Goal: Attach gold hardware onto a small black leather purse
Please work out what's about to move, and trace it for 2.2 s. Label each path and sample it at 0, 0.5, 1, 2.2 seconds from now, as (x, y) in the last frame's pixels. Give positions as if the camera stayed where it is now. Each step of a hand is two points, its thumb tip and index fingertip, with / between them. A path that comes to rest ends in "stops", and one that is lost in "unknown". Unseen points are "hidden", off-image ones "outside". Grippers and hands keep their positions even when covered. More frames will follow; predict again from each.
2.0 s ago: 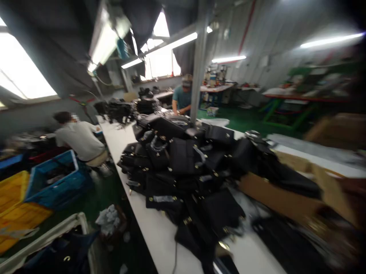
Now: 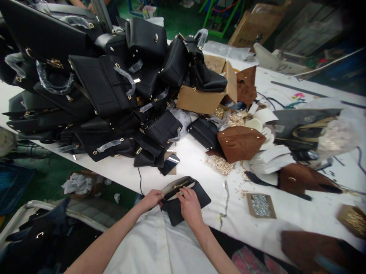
right hand: (183, 200)/(176, 195) (171, 204)/(167, 203) (172, 202)/(174, 196) (169, 192)/(172, 199)

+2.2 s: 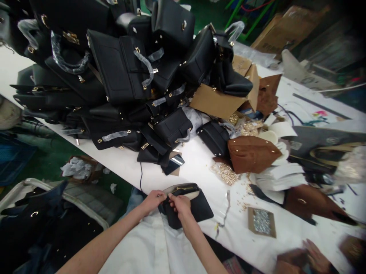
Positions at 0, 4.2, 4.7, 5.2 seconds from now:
small black leather purse: (187, 203) hidden hidden (174, 205)

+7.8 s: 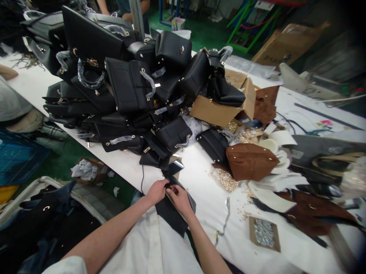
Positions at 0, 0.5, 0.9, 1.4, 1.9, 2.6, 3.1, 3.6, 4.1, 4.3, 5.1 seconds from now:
small gold hardware piece: hidden hidden (177, 190) (182, 189) (182, 186) (182, 190) (182, 188) (195, 187) hidden hidden hidden
right hand: (170, 189)/(170, 189) (177, 188)/(173, 188) (181, 191)/(178, 189) (184, 193)/(184, 190) (184, 192)/(183, 191) (186, 198)/(196, 185) (188, 195)/(188, 187) (195, 194)/(194, 188) (175, 190)/(173, 184) (178, 189)/(175, 185) (176, 190)/(174, 188)

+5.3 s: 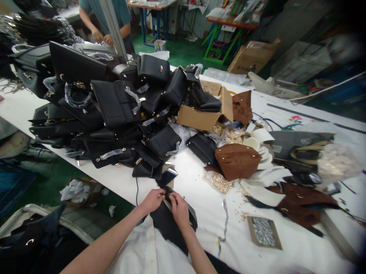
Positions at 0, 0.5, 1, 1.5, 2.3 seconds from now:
left hand: (164, 197)/(167, 197) (165, 197)/(168, 196) (167, 198)/(169, 195) (169, 196)/(169, 191) (175, 180)/(183, 175)
right hand: (173, 197)/(170, 196) (203, 193)/(201, 194) (200, 181)/(200, 179) (203, 178)/(201, 177) (184, 187)/(184, 181)

